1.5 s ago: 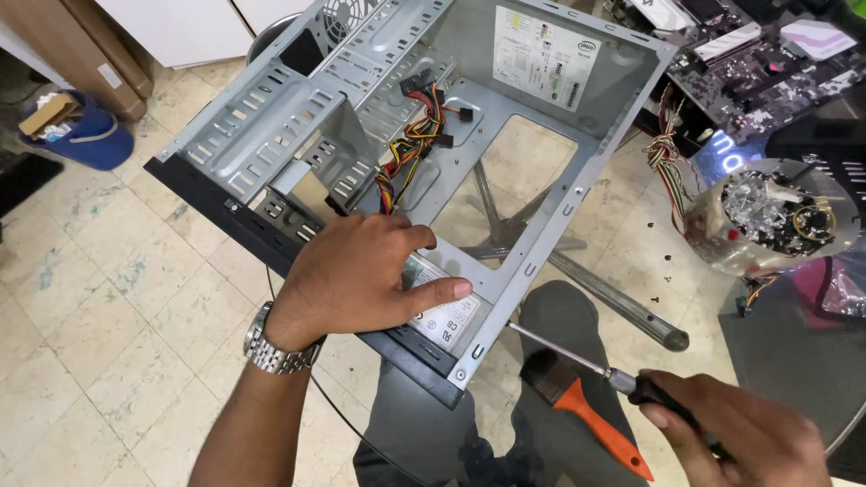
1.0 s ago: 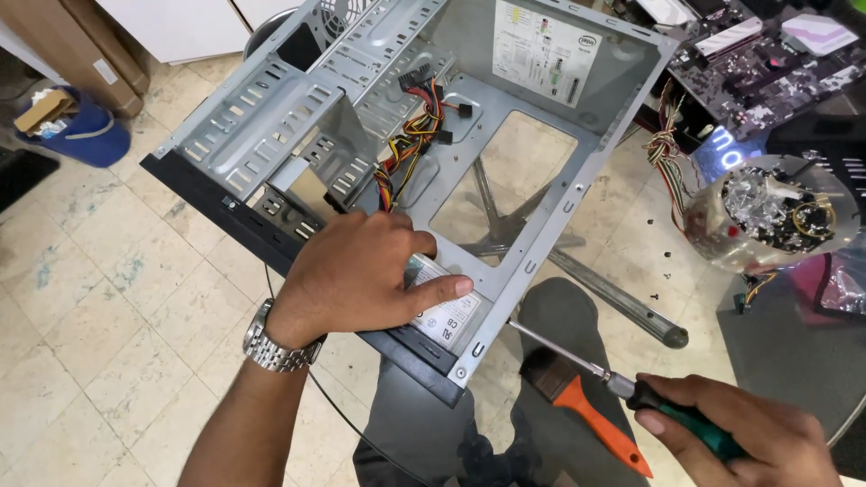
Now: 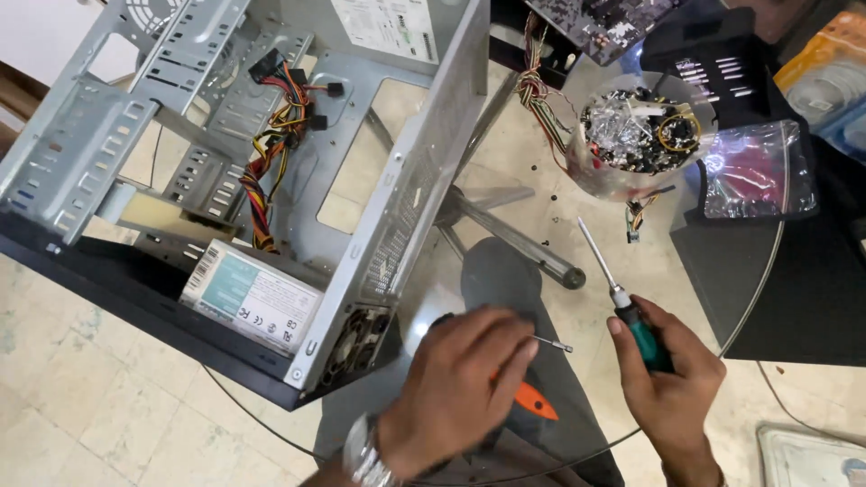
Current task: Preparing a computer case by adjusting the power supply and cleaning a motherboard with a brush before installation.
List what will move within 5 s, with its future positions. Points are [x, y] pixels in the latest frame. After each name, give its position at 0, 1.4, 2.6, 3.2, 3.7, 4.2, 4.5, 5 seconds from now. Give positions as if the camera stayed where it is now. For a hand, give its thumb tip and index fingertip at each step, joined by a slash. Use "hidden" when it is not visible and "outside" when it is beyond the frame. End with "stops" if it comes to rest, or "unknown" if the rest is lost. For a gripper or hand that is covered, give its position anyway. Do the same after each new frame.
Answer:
green-handled screwdriver: [624, 303] [555, 413] [457, 430] [451, 412] [447, 410] [444, 418] [447, 409] [447, 418]
open metal computer case: [257, 169] [257, 169] [257, 169] [257, 169] [257, 169] [285, 220] [270, 222] [269, 225]
small screw: hidden [451, 370] [381, 388] [371, 376] [370, 375] hidden hidden hidden
left hand: [534, 344]/[532, 333] [441, 374]/[451, 362] [375, 395]/[389, 386] [370, 387]/[382, 380] [248, 451]/[243, 436] [300, 391]/[230, 266] [291, 377]/[212, 270] [289, 374]/[204, 273]
right hand: [614, 324]/[636, 304] [572, 430]/[555, 400] [471, 461]/[470, 419] [464, 434]/[463, 399] [461, 432]/[456, 396] [457, 449]/[463, 417] [461, 431]/[467, 399] [463, 444]/[468, 414]

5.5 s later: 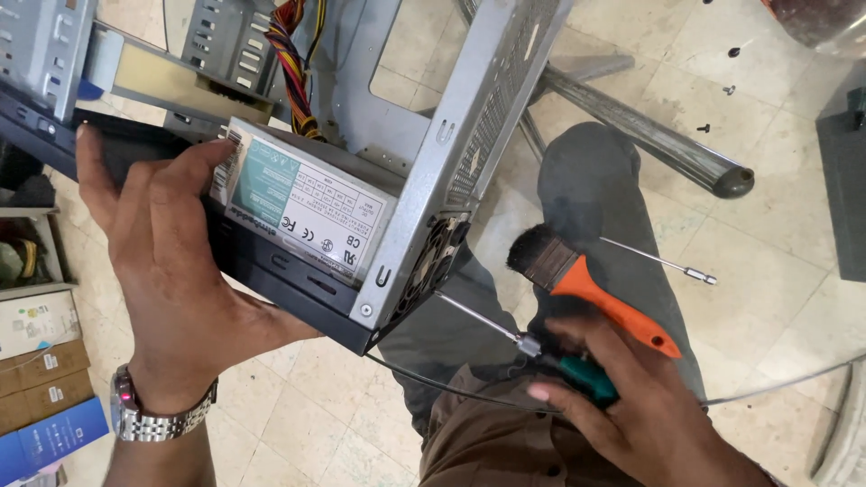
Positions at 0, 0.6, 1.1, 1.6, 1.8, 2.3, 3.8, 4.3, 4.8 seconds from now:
green-handled screwdriver: [533, 348] [532, 346] [533, 341] [617, 363] [802, 183] [727, 154] [634, 384] [561, 378] [555, 381]
open metal computer case: [304, 88] [307, 92] [305, 70] [305, 66] [288, 45] stops
small screw: hidden hidden hidden hidden hidden hidden [492, 342] [416, 316] [397, 314]
left hand: [356, 305]/[220, 164] [341, 322]/[238, 148] [354, 310]/[229, 139] [357, 321]/[211, 151] [401, 372]/[296, 327] [545, 386]/[542, 358] [482, 339]/[504, 328] [412, 335]/[457, 295] [422, 344]/[470, 293]
right hand: [540, 386]/[549, 325] [546, 371]/[552, 343] [539, 371]/[549, 340] [606, 400]/[631, 359] [769, 209]/[832, 179] [694, 190]/[737, 151] [650, 418]/[622, 377] [576, 405]/[564, 364] [556, 421]/[563, 331]

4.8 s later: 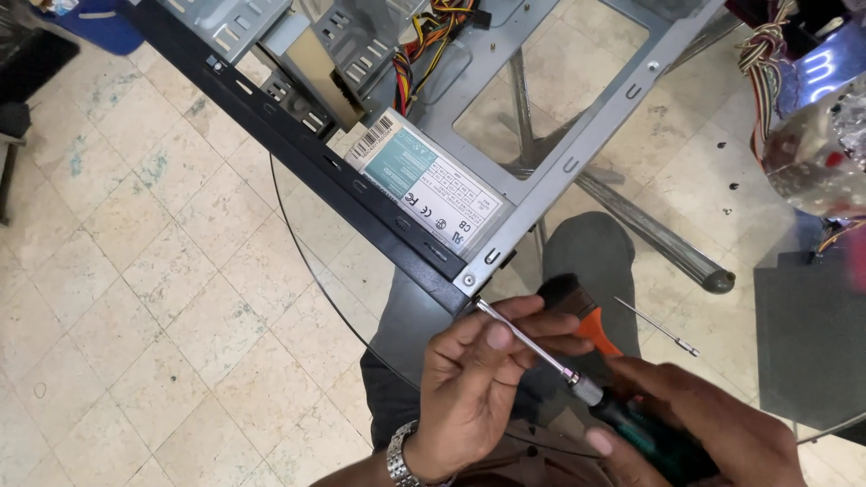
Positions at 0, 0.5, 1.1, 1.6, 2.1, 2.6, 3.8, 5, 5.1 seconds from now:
green-handled screwdriver: [590, 392] [596, 384] [614, 394] [620, 395] [603, 397] [600, 402] [585, 402] [584, 397] [580, 395]
open metal computer case: [426, 74] [426, 74] [414, 74] [413, 78] [417, 69] [422, 59] [428, 52] stops
small screw: [479, 302] [476, 298] [503, 311] [512, 311] [494, 310] [495, 311] [481, 305] hidden hidden
left hand: [503, 327]/[541, 300] [387, 248]/[342, 123] [393, 217]/[374, 129] [384, 227]/[371, 130] [387, 225]/[376, 131] [387, 221]/[382, 125] [395, 215]/[385, 125] [403, 202]/[392, 129] [400, 203]/[389, 130]
right hand: [586, 426]/[602, 352] [614, 407]/[607, 397] [624, 416]/[626, 402] [636, 426]/[646, 386] [595, 426]/[610, 397] [607, 456]/[611, 402] [601, 440]/[606, 406] [593, 436]/[602, 390] [605, 431]/[611, 385]

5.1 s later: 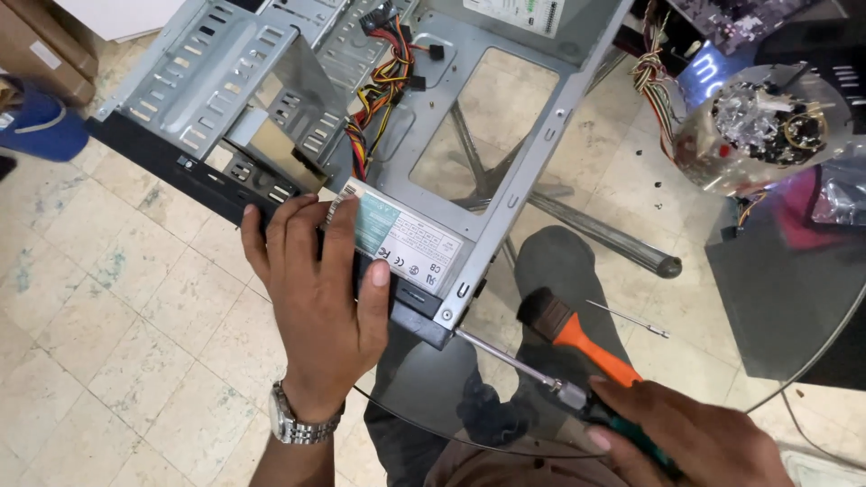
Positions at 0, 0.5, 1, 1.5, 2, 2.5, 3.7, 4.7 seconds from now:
green-handled screwdriver: [575, 396] [608, 363] [667, 344] [758, 309] [804, 348] [687, 383] [574, 318] [567, 325]
orange-handled paintbrush: [575, 335] [575, 335] [624, 308] [698, 285] [708, 285] stops
open metal computer case: [376, 122] [386, 153] stops
thin metal screwdriver bit: [629, 318] [629, 318] [629, 318] [713, 280] [733, 276] stops
small screw: hidden hidden hidden hidden hidden [581, 340] [496, 280] [487, 282]
left hand: [380, 261]/[357, 200] [506, 434]/[500, 408] [626, 342]/[615, 336] [679, 210]/[686, 191] [704, 230]/[697, 226] [577, 340]/[586, 340] [514, 299]/[513, 287] [585, 323]/[563, 302]
right hand: [603, 424]/[599, 380] [607, 384]/[627, 358] [680, 351]/[690, 339] [761, 315]/[772, 297] [781, 364]/[789, 345] [706, 396]/[704, 383] [587, 336]/[582, 312] [620, 353]/[608, 320]

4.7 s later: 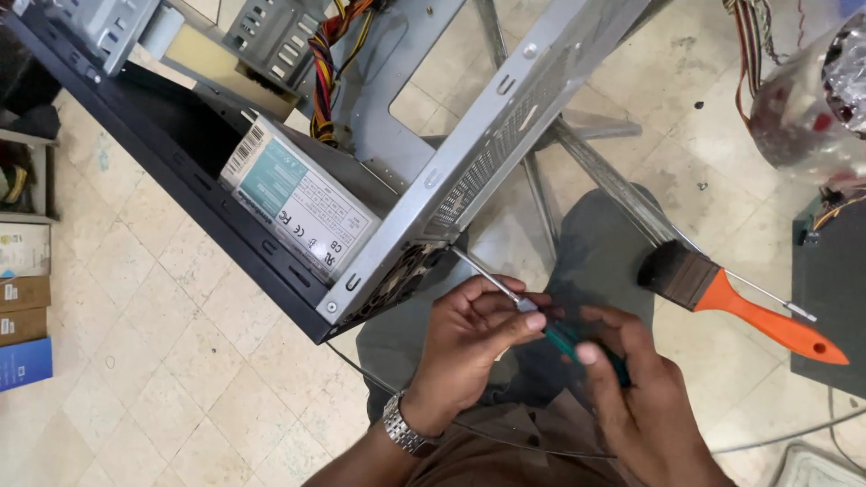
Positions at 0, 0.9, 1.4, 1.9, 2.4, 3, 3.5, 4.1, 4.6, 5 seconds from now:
green-handled screwdriver: [533, 313] [529, 316] [530, 315] [525, 315] [526, 315] [529, 309] [530, 309] [549, 340] [571, 308] [593, 282]
open metal computer case: [332, 95] [332, 95] [332, 95] [332, 95] [333, 86] [340, 88] [337, 83] [382, 43] outside outside
left hand: [542, 322]/[530, 289] [554, 322]/[522, 278] [552, 323]/[520, 266] outside/[465, 440] [366, 234]/[314, 127] [381, 248]/[328, 129] [394, 252]/[338, 134] [413, 298]/[358, 154] [355, 301]/[348, 191] [267, 290]/[247, 133]
right hand: [583, 359]/[585, 317] [576, 375]/[576, 333] [579, 377]/[583, 335] [546, 372]/[566, 338] [546, 343]/[560, 314] [526, 337]/[543, 311] [530, 339]/[547, 308] [554, 369]/[562, 343] [572, 328]/[578, 298] [597, 305]/[612, 279]

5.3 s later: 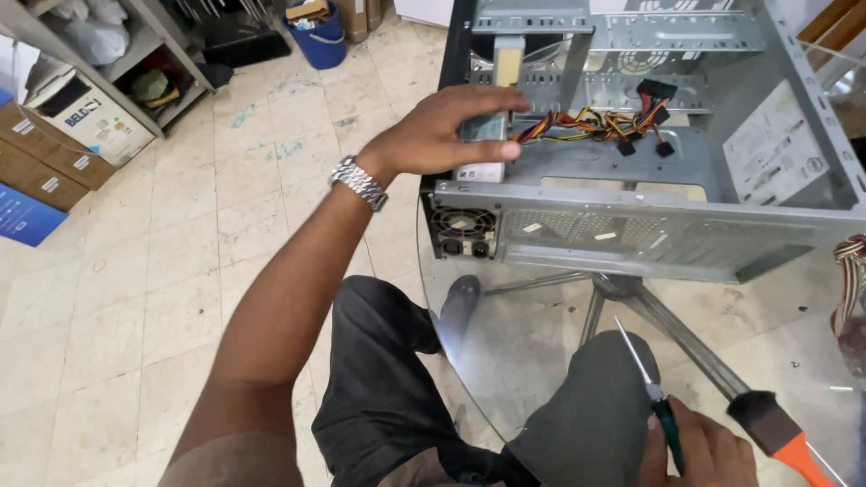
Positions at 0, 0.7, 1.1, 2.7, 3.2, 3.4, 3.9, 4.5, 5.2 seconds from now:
green-handled screwdriver: [656, 394] [655, 387] [659, 409] outside stops
orange-handled paintbrush: [793, 449] [793, 449] [793, 449] [807, 458] [769, 425] [731, 402] [640, 398] [538, 393] [557, 420]
open metal computer case: [629, 142] [622, 123] [607, 120] hidden [619, 135] [621, 120] [575, 141] [579, 130] [603, 139]
left hand: [515, 153]/[532, 106] [437, 174]/[467, 164] [449, 171]/[466, 168] unknown
right hand: [656, 415]/[673, 400] [648, 412]/[677, 400] [650, 417]/[674, 404] outside [752, 437]/[797, 425] [705, 384]/[712, 389] unknown

